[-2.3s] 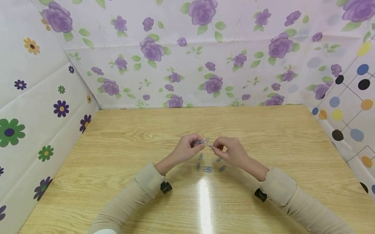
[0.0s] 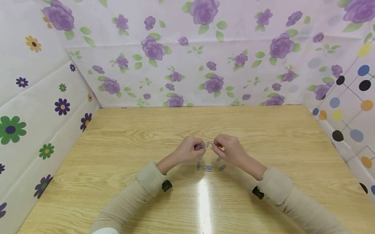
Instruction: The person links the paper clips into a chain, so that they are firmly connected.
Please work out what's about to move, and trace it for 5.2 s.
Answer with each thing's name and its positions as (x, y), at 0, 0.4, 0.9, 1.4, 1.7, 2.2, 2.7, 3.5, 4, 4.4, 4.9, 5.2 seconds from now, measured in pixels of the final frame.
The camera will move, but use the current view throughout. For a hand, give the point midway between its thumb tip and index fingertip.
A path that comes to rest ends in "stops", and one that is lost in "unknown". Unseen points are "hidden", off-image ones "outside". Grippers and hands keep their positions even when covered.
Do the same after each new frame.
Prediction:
blue paper clip chain: (203, 146) (204, 143) (204, 145) (204, 146) (203, 144) (199, 142) (198, 138) (197, 138) (197, 138) (196, 140) stops
blue paper clip: (212, 143) (213, 141) (212, 146) (210, 147) (208, 144) (203, 142) (202, 138) stops
blue paper clip: hidden (214, 148) (214, 148) (214, 148) (214, 148) (214, 148) (214, 148) (215, 147) (215, 142) (214, 139) (207, 138) (205, 137)
left hand: (201, 149) (201, 147) (206, 146) (204, 147) (201, 145) (197, 143) (196, 140) stops
right hand: (211, 144) (214, 142) (213, 145) (211, 147) (212, 143) (217, 140) (213, 144) (214, 146) (216, 142) (215, 140) (208, 139) (204, 138)

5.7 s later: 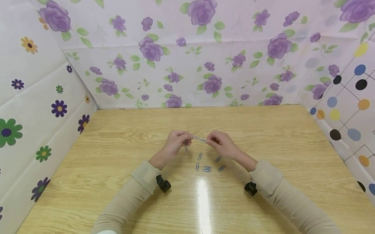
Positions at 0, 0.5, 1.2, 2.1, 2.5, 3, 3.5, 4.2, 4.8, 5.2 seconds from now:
blue paper clip chain: (191, 140) (193, 142) (195, 145) (199, 145) stops
blue paper clip: (196, 137) (199, 140) (200, 144) hidden hidden hidden hidden hidden hidden hidden
left hand: (190, 137) (193, 140) (195, 143) (198, 144) (197, 146) (196, 147) (196, 146) (196, 145) (194, 143) (193, 143)

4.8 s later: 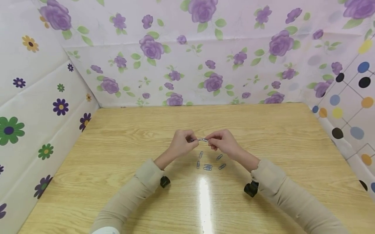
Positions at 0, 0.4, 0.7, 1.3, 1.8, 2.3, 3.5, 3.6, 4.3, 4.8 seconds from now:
blue paper clip: (220, 157) (220, 157) (220, 157) (220, 157) (220, 157) (219, 156) (217, 150) (216, 149) (213, 146) (211, 147)
right hand: (204, 139) (207, 140) (206, 140) (208, 140) (215, 146) (217, 154) (215, 150) (215, 149) (212, 146) (213, 145)

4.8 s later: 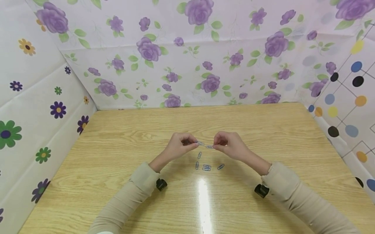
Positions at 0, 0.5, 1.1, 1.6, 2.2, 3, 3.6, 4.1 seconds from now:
blue paper clip chain: (198, 143) (198, 144) (195, 150) (193, 154) (191, 154) (191, 149) (191, 150) (190, 153)

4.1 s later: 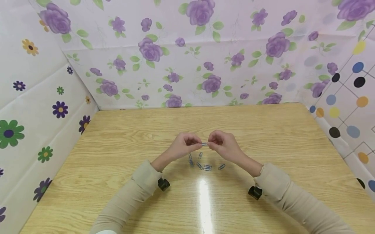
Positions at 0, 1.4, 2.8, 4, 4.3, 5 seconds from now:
blue paper clip: (221, 166) (221, 167) (209, 140) (205, 138) (205, 139) (206, 141)
right hand: (206, 143) (220, 165) (209, 140) (205, 137) (203, 139) (207, 139)

